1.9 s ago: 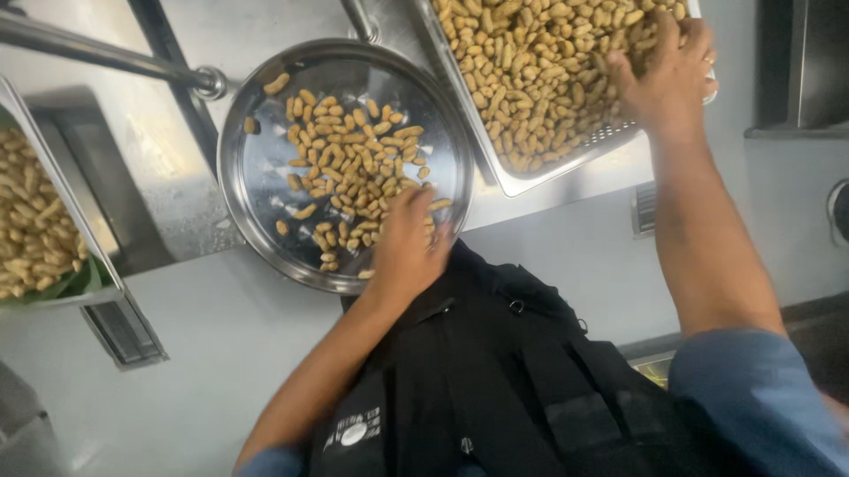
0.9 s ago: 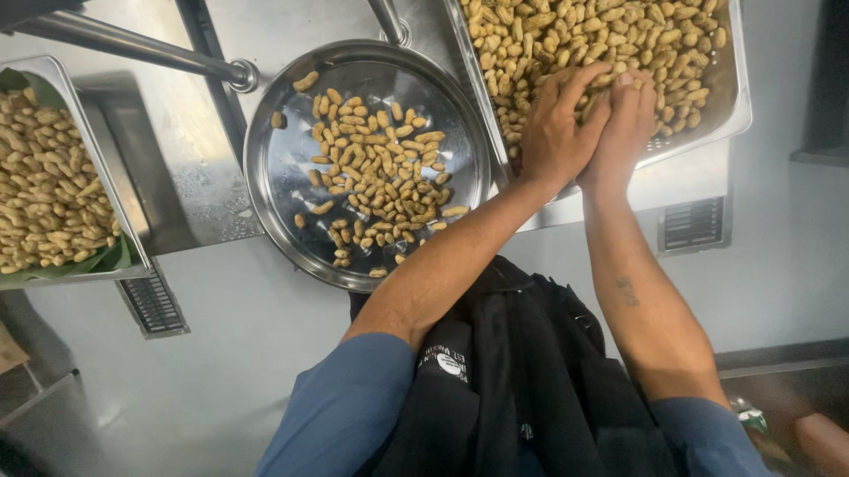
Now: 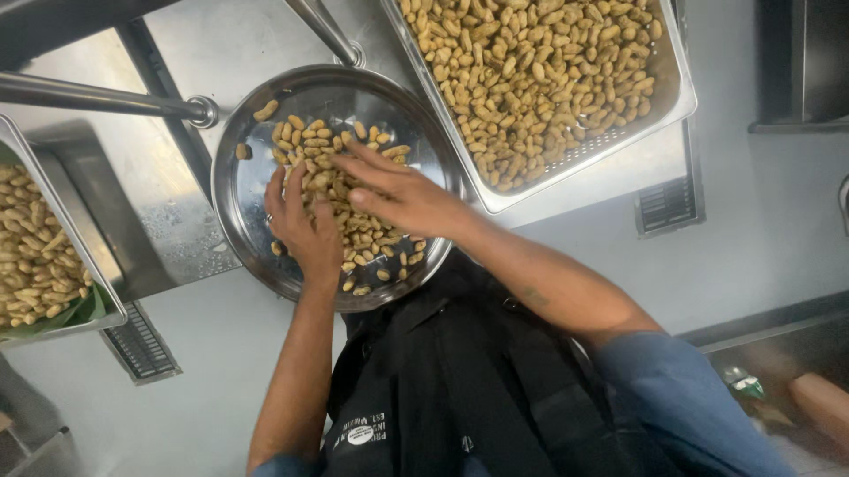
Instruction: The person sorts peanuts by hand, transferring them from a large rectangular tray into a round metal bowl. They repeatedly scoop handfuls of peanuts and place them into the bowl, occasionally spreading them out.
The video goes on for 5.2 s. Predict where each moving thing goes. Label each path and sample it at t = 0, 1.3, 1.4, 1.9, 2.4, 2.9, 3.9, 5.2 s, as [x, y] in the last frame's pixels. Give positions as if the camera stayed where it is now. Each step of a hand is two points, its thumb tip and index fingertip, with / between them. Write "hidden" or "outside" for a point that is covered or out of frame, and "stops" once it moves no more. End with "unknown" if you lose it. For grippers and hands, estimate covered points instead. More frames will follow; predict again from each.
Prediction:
round metal bowl: [338, 188] [338, 188] [338, 188] [338, 188] [338, 188] [288, 146] [313, 136] [300, 151]
handful of peanuts: hidden [570, 63] [568, 58] [353, 136] hidden hidden hidden hidden
left hand: [320, 197]/[301, 170] [573, 52]/[578, 40] [573, 47]/[578, 33] [335, 122]/[337, 105] [229, 220]/[204, 202] [263, 229]/[219, 212] [296, 211]/[270, 184] [304, 206]/[288, 181]
right hand: [356, 199]/[342, 161] [594, 48]/[585, 40] [589, 44]/[584, 36] [352, 117]/[344, 98] [383, 136]/[358, 105] [390, 115]/[374, 100] [348, 168]/[322, 118] [346, 137]/[352, 139]

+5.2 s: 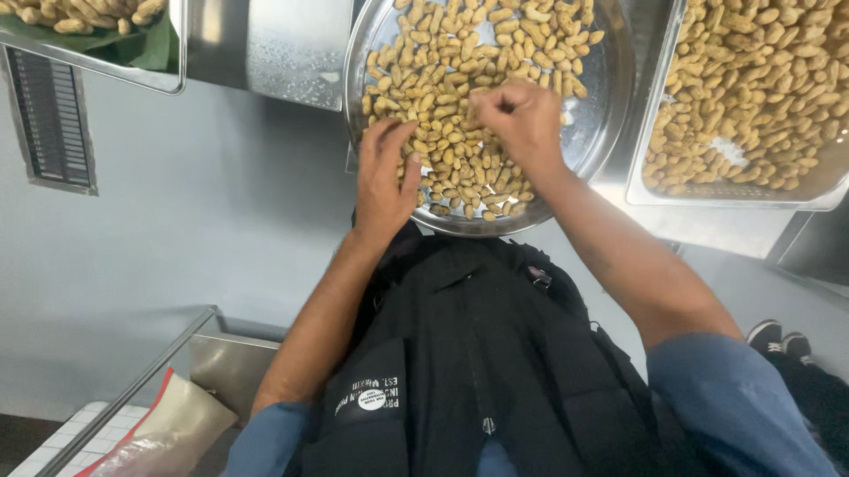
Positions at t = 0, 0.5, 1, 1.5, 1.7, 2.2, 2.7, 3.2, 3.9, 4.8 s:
round metal bowl: [490, 95] [546, 115] stops
small bunch of peanuts: hidden [440, 149] [448, 161] [455, 173] [458, 178] [426, 151] [424, 168] [407, 167] [425, 166] [409, 185]
left hand: [415, 154]/[414, 122] [441, 148]/[444, 139] [459, 168]/[458, 158] [457, 176]/[459, 165] [458, 174]/[459, 164] [423, 140]/[436, 138] [418, 143]/[430, 144] [397, 145]/[411, 144] [423, 148]/[436, 147] [417, 165]/[425, 165]
right hand: [479, 103]/[480, 108] [447, 132]/[455, 129] [521, 43]/[526, 28] [510, 38]/[531, 36] [520, 33]/[531, 25] [544, 67]/[549, 68] [480, 168]/[486, 143] [467, 188]/[461, 173] [500, 146]/[504, 136] [520, 192]/[528, 180]

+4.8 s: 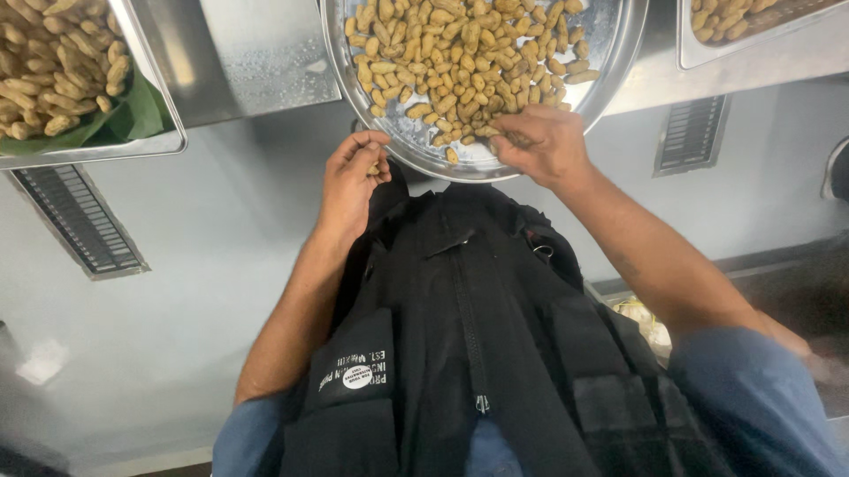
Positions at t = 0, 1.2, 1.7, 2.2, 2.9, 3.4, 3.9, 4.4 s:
small bunch of peanuts: [374, 168] [376, 175] [374, 176] [376, 179] [373, 178] [399, 179] [418, 174] hidden
left hand: [375, 145]/[385, 141] [374, 149]/[386, 146] [373, 151]/[384, 148] [376, 152]/[387, 149] [373, 152]/[385, 150] [394, 157]/[409, 151] [411, 142]/[430, 142] [388, 148]/[410, 153]
right hand: [492, 139]/[497, 123] [519, 66]/[524, 36] [545, 39]/[544, 31] [513, 59]/[497, 34] [537, 36]/[537, 30] [531, 80]/[515, 81] [476, 137]/[458, 116] [465, 95]/[465, 87]

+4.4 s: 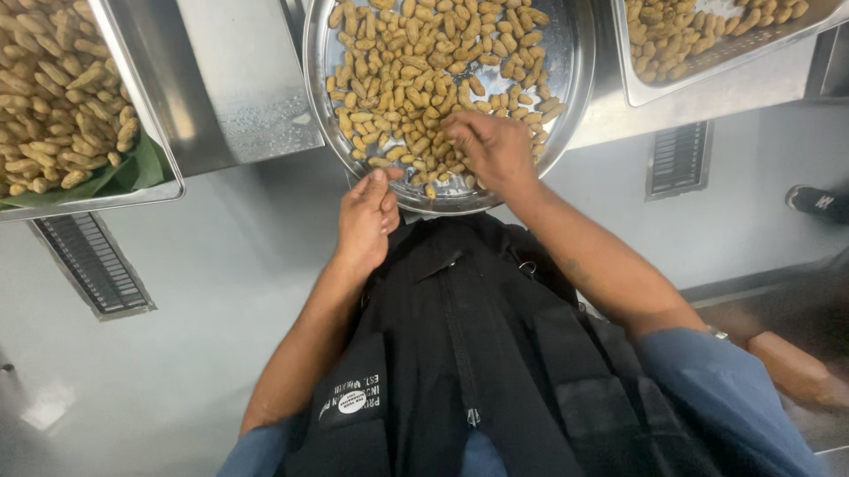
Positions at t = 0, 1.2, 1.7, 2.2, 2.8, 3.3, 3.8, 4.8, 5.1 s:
small bunch of peanuts: hidden hidden hidden hidden hidden [405, 140] [390, 184] [391, 176] [404, 163]
left hand: [379, 173]/[399, 178] [355, 169]/[358, 168] [359, 172]/[361, 171] [357, 173]/[359, 171] [361, 173]/[363, 172] [407, 154]/[407, 146] [390, 190]/[392, 175] [386, 167]/[402, 159] [388, 134]/[407, 139]
right hand: [450, 125]/[449, 119] [493, 13]/outside unknown

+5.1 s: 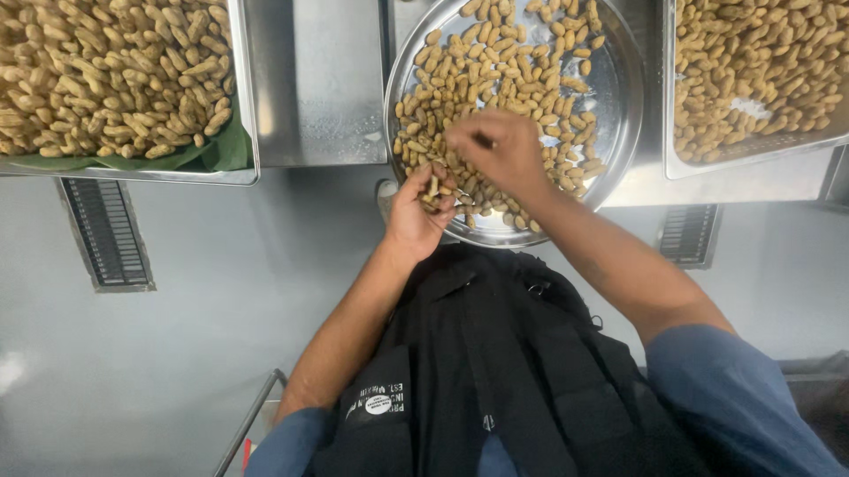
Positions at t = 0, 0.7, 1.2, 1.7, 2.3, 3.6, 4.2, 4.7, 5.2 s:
small bunch of peanuts: [434, 192] [421, 219] [423, 221] [404, 214] [398, 210] hidden hidden hidden hidden
left hand: [424, 164]/[439, 172] [420, 192]/[431, 198] [417, 182]/[429, 201] [401, 184]/[417, 186] [391, 178]/[407, 182] [368, 183]/[384, 185] [362, 180]/[377, 182] [364, 181]/[380, 182] [372, 186]/[388, 188]
right hand: [449, 137]/[449, 124] [489, 15]/[495, 10] [500, 128]/[503, 131] [521, 37]/outside [549, 29]/outside unknown

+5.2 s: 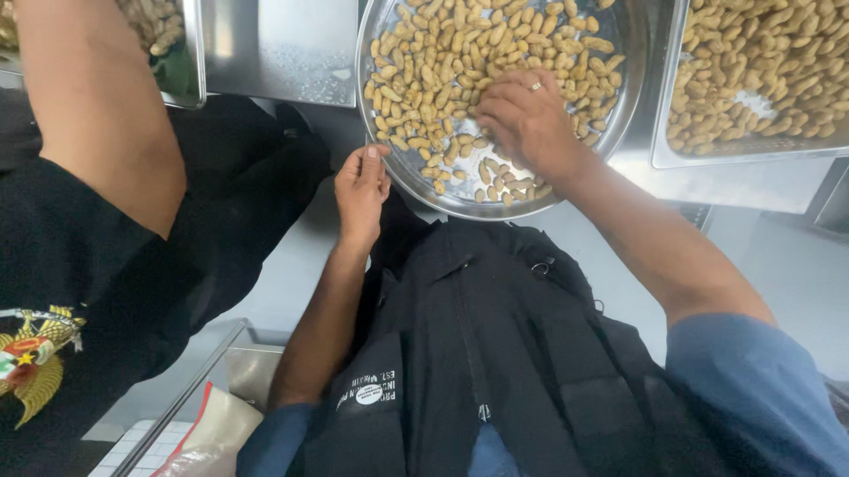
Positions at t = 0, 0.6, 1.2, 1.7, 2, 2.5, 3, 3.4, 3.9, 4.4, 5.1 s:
round metal bowl: [501, 82] [501, 82] [501, 82] [501, 82] [501, 82] [484, 93] [465, 100] [446, 91] [428, 82] [422, 78] [422, 70]
left hand: [372, 148]/[387, 153] [373, 155]/[389, 161] [383, 163]/[390, 156] [390, 164]/[392, 165] [390, 164]/[394, 170] [396, 170]/[390, 167] [448, 230]/[450, 208] [417, 214]/[410, 212] [420, 228]/[414, 220] [420, 210]/[415, 202] [386, 180]/[384, 175]
right hand: [476, 128]/[473, 116] [474, 150]/[468, 137] [409, 136]/[390, 104] [426, 134]/[421, 76] [429, 134]/[424, 74] [573, 195]/[596, 184] [551, 196]/[560, 179] [531, 192]/[545, 171] [532, 177]/[537, 181] [483, 135]/[490, 110] [533, 73]/[535, 57]

